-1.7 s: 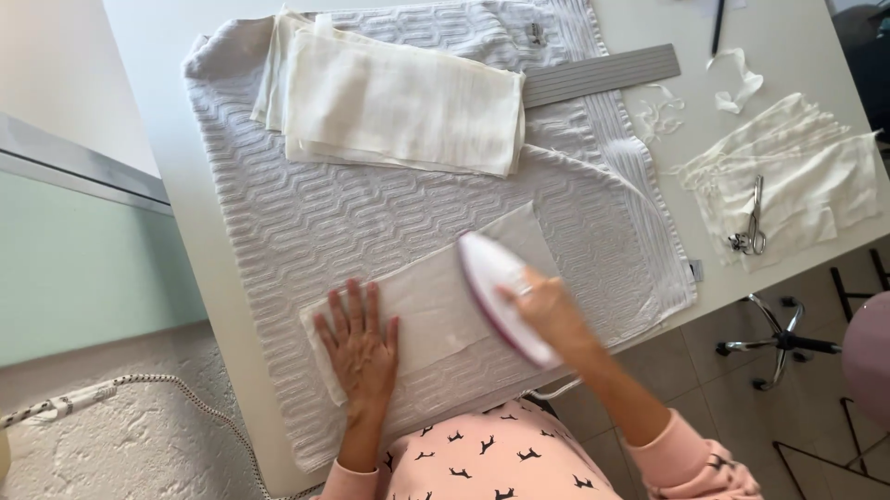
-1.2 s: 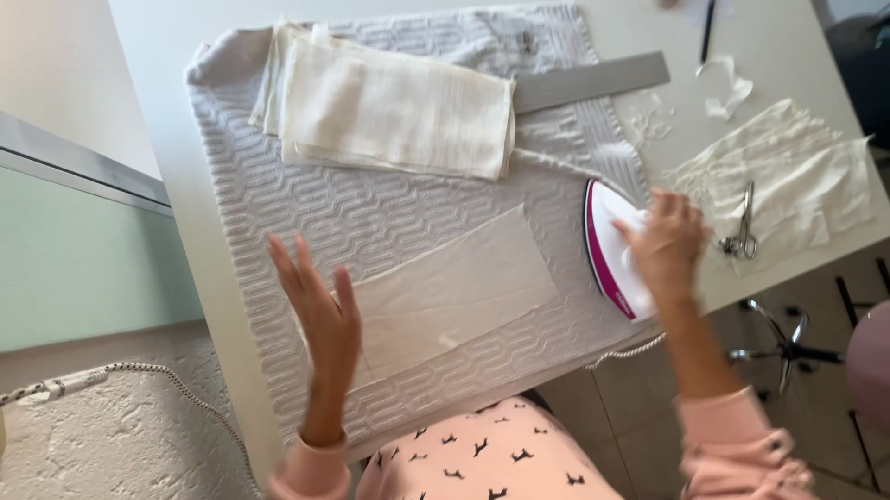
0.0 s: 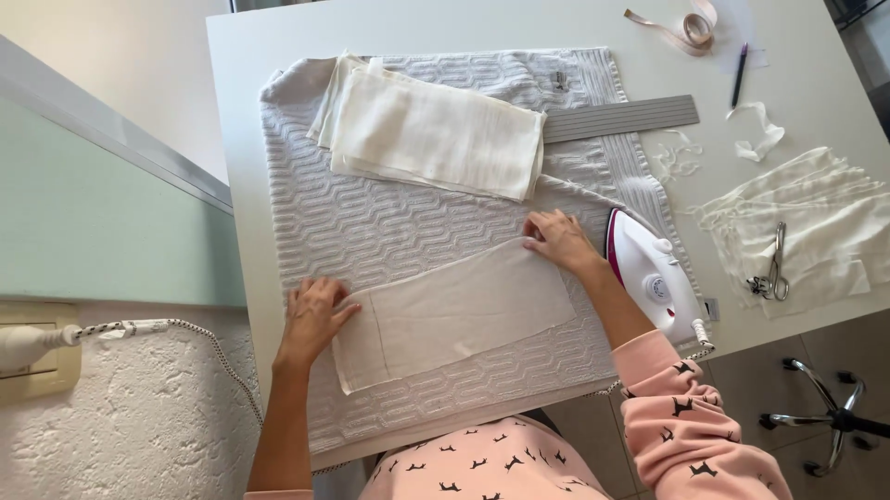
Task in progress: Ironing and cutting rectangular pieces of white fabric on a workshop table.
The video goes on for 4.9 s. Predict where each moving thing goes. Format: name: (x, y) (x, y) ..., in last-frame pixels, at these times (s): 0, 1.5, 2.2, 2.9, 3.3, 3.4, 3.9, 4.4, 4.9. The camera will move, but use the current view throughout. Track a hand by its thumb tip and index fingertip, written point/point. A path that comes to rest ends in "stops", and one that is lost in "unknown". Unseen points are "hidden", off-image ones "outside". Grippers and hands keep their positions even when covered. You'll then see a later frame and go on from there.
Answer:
white and magenta iron: (654, 279) (654, 279) (654, 279) (524, 320) (589, 318) (615, 315) (668, 312) stops
rectangular white fabric piece: (452, 314) (442, 310) (468, 311) (454, 310) (473, 308) (468, 307) (479, 314) (518, 336) (518, 328)
left hand: (359, 306)/(344, 298) (376, 352)/(393, 331) (373, 325)/(353, 291) (431, 312)/(426, 276) (417, 313)/(406, 277) (416, 311)/(405, 275) (539, 279)/(550, 253) (562, 289)/(570, 277) (571, 272)/(581, 272)
right hand: (525, 246)/(528, 233) (521, 329)/(514, 306) (550, 290)/(567, 255) (526, 324)/(539, 318) (588, 314)/(606, 313) (617, 308)/(634, 314) (566, 343)/(590, 325) (557, 347)/(577, 327) (560, 347)/(568, 347)

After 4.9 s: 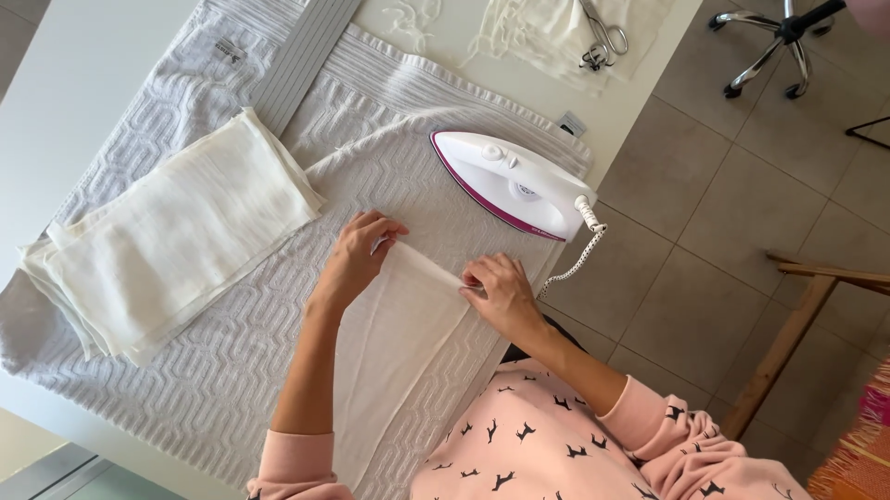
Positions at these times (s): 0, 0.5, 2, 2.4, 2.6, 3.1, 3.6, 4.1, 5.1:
rectangular white fabric piece: (389, 354) (353, 373) (365, 420) (364, 414) (354, 397) (359, 369) (365, 361) (369, 358) (358, 375)
left hand: (397, 244)/(403, 237) (446, 315)/(450, 308) outside outside (270, 494)/(266, 488) (344, 314)/(330, 315) (370, 245)/(371, 235) (367, 239)/(372, 240) (449, 271)/(376, 239)
right hand: (463, 291)/(468, 285) (469, 300)/(467, 289) (453, 295)/(455, 280) (370, 260)/(371, 253) (352, 257)/(351, 253) (440, 293)/(438, 256) (457, 284)/(455, 271) (461, 284)/(455, 282) (501, 204)/(516, 170)

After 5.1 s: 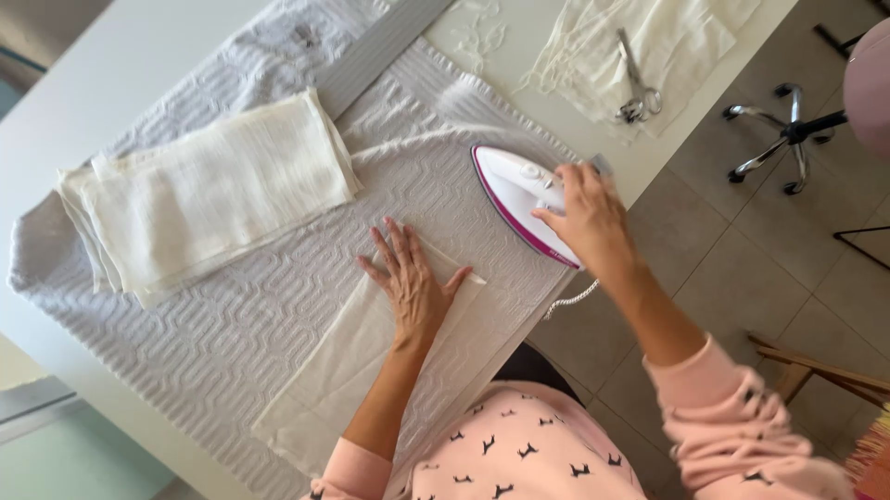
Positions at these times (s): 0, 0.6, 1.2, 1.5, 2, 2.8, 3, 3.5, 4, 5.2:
white and magenta iron: (540, 206) (541, 318) (501, 289) (478, 271) (469, 269) (481, 278) (500, 292) (536, 319) (536, 308) (448, 250)
left hand: (472, 271)/(409, 229) (470, 269)/(407, 226) (415, 254)/(400, 224) (403, 262)/(385, 229) (415, 284)/(381, 255) stops
right hand: (534, 214)/(553, 186) (538, 331)/(561, 321) (493, 296)/(522, 291) (465, 274)/(497, 269) (452, 266)/(486, 261) (469, 276)/(501, 272) (492, 293)/(523, 288) (530, 323)/(557, 315) (530, 316)/(559, 308) (438, 248)/(472, 243)

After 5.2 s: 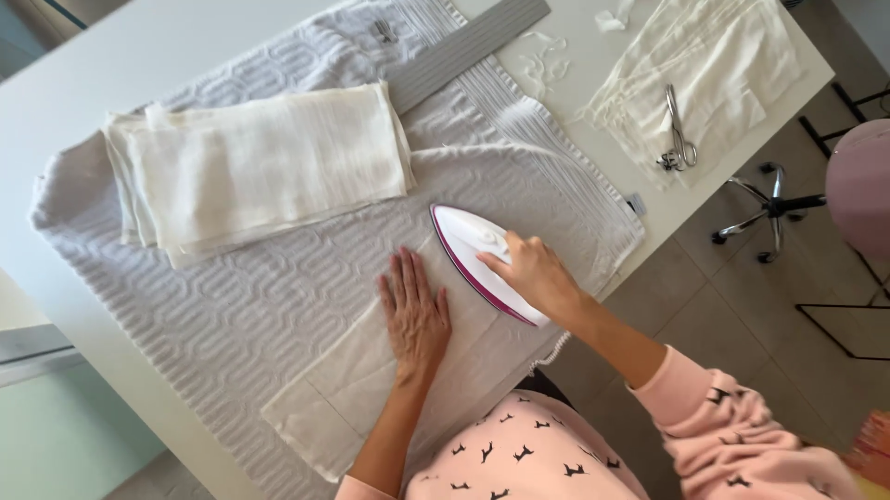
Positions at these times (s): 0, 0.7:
white and magenta iron: (491, 264) (579, 255)
left hand: (445, 291)/(416, 257) (459, 241)/(431, 232)
right hand: (484, 260)/(512, 261) (571, 239)/(598, 234)

